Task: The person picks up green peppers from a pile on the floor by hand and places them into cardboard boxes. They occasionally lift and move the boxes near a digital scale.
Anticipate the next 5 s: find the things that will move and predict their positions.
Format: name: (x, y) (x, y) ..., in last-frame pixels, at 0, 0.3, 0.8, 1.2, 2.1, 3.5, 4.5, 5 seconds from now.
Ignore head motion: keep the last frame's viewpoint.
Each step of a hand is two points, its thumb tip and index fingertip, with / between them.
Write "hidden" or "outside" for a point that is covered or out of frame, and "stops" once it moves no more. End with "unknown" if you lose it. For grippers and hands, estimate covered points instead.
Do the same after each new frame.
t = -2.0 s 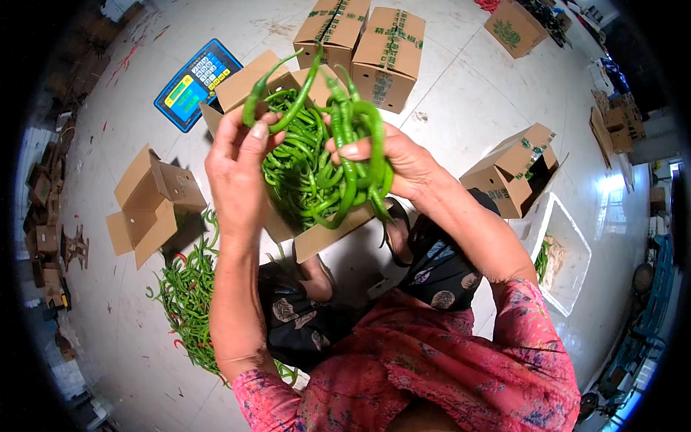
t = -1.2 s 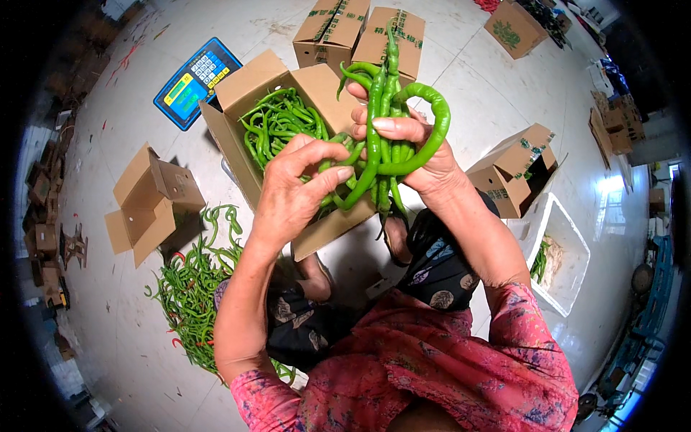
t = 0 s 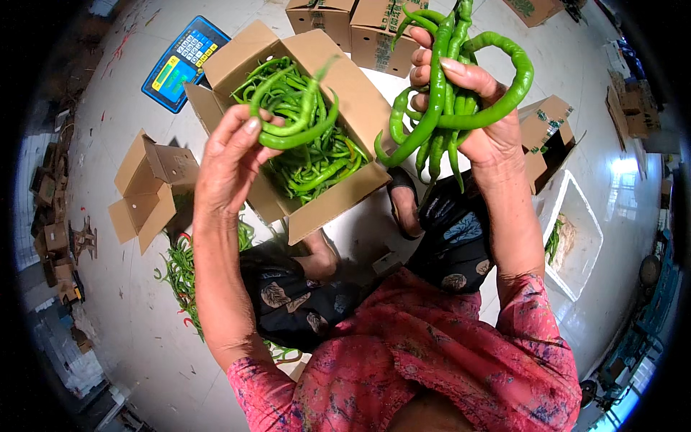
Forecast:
bunch of green peppers: (451, 95) (455, 101) (451, 105) (451, 95) (383, 105) (337, 117) (344, 98) (350, 109)
curved green pepper: (292, 136) (306, 155) hidden hidden hidden hidden hidden hidden
wrinkled green pepper: hidden hidden hidden hidden hidden hidden (321, 79) (288, 115)
left hand: (258, 120)/(267, 115) (283, 142)/(289, 135) (307, 170)/(307, 151) (335, 173)/(340, 155) (363, 169)/(354, 159) (284, 149)/(278, 127) (324, 160)/(314, 140) (323, 154)/(323, 139)
right hand: (457, 70)/(413, 32) (464, 72)/(416, 36) (451, 75)/(421, 44) (450, 78)/(420, 50) (386, 107)/(376, 88) (317, 123)/(313, 100) (328, 116)/(324, 86) (326, 112)/(323, 98)

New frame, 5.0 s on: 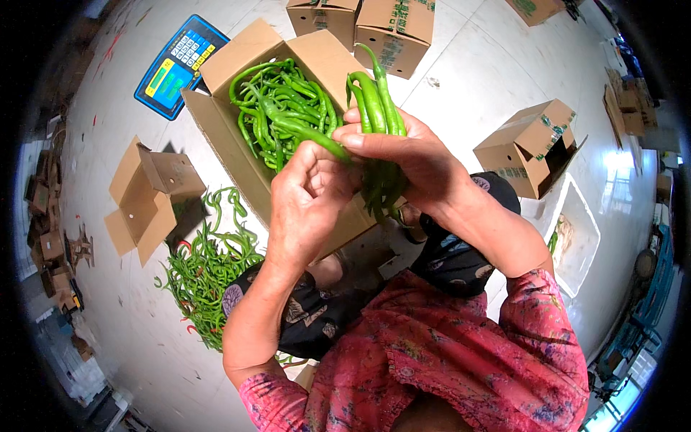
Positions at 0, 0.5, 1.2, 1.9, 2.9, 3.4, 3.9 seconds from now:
bunch of green peppers: (380, 132) (400, 130) (391, 123) (448, 113) (466, 118) (407, 125) (407, 124)
wrinkled green pepper: (308, 134) (250, 138) hidden hidden hidden hidden hidden
hooked green pepper: hidden hidden hidden (269, 138) (348, 188) hidden hidden
arched green pepper: hidden hidden hidden hidden hidden (387, 80) (309, 119)
left hand: (347, 177)/(346, 160) (257, 152)/(265, 132) (363, 187)/(358, 158) (284, 153)/(285, 117) (324, 213)/(323, 195) (363, 179)/(356, 152) (310, 136)/(316, 131)
right hand: (357, 137)/(347, 116) (390, 104)/(362, 91) (385, 101)/(351, 84) (456, 68)/(416, 57) (479, 66)/(432, 53) (404, 90)/(372, 86) (401, 99)/(368, 88)

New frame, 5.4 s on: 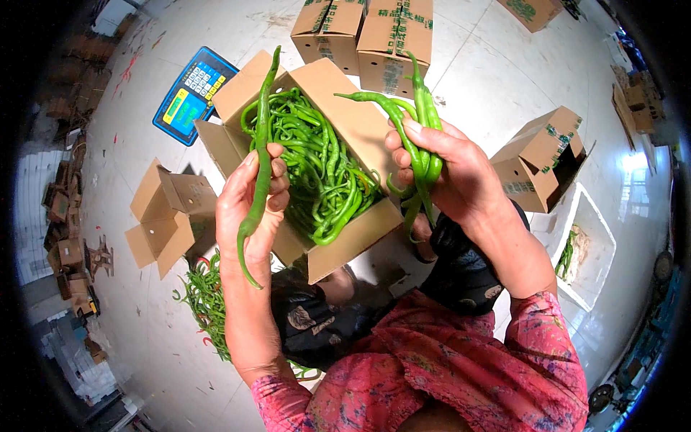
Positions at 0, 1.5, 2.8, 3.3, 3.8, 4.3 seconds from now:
bunch of green peppers: (421, 135) (418, 142) (378, 165) (428, 148) (422, 145) (396, 151)
slender green pepper: (402, 127) (261, 173) hidden hidden hidden hidden
curled green pepper: hidden hidden (354, 139) (278, 152) hidden hidden
left hand: (247, 158)/(275, 147) (246, 162)/(245, 139) (358, 177)/(349, 166) (278, 159)/(282, 152) (341, 166)/(334, 159) (393, 195)/(386, 186)
right hand: (412, 122)/(396, 122) (409, 112)/(382, 107) (362, 143)/(340, 141) (417, 103)/(386, 104) (416, 99)/(387, 105) (387, 120)/(364, 124)

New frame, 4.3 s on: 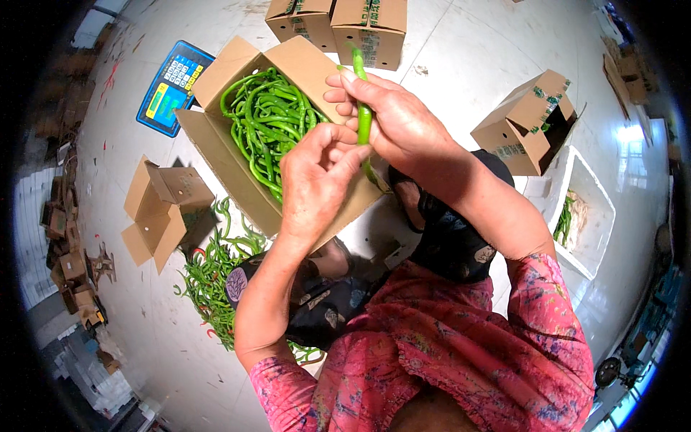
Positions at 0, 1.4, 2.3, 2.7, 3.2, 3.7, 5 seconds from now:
left hand: (366, 153)/(358, 145) (285, 136)/(295, 127) (197, 142)/(188, 128) (174, 202)/(176, 184) (305, 306)/(307, 304) (302, 300)/(290, 298) (288, 289)/(280, 292)
right hand: (349, 77)/(330, 87) (360, 67)/(332, 77) (353, 79)/(334, 80) (332, 108)/(319, 108) (302, 177)/(293, 169) (289, 250)/(283, 235) (302, 273)/(297, 251)

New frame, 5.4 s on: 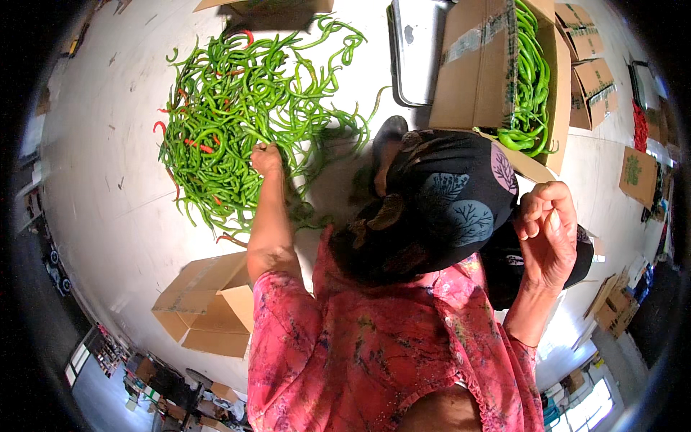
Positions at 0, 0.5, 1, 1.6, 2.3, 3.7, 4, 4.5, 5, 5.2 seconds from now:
small bunch of green peppers: hidden hidden hidden hidden hidden hidden (418, 157) (419, 116) (384, 148) (379, 158)
left hand: (273, 144)/(265, 149) (279, 171)/(275, 172) (313, 157)/(310, 156) (297, 161)/(287, 163) (297, 179)/(297, 177) (334, 264)/(343, 250) (279, 141)/(281, 131) (300, 128)/(296, 129) (285, 147)/(295, 135) (285, 155)/(296, 141)
right hand: (557, 219)/(542, 189) (552, 211)/(536, 185) (547, 205)/(531, 192) (529, 244)/(516, 230) (530, 231)/(511, 226) (378, 288)/(359, 258) (450, 208)/(414, 175) (423, 173)/(380, 160) (384, 187)/(352, 186) (371, 190)/(346, 192)

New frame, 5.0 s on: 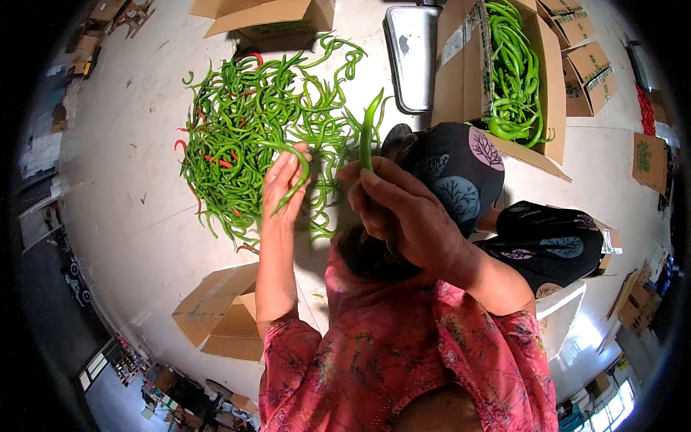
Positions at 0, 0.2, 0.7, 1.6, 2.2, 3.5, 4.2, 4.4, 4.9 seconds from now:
small bunch of green peppers: (367, 146) (365, 156) (344, 170) (482, 128) (467, 143) (464, 164) (440, 170) (425, 165) (392, 180)
bent green pepper: (302, 167) (306, 168) (309, 171) (451, 99) (445, 112) (423, 127) hidden hidden hidden
wavy green pepper: hidden hidden hidden hidden (291, 133) (448, 128) (421, 138) (402, 130) (355, 131)
thick curved green pepper: hidden hidden hidden hidden hidden hidden (310, 147) (363, 136) (366, 184)
left hand: (293, 158)/(302, 147) (291, 163)/(301, 151) (293, 170)/(304, 151) (319, 148)/(310, 143) (290, 138)/(297, 130) (324, 185)/(319, 180) (309, 182)/(307, 164) (306, 206)/(324, 184) (317, 266)/(345, 251)
right hand: (369, 179)/(343, 181) (359, 184)/(339, 188) (337, 198)/(324, 203) (491, 137)/(447, 136) (449, 163)/(412, 138) (460, 190)/(429, 168) (423, 191)/(406, 171) (386, 202)/(389, 165) (368, 211)/(367, 190)

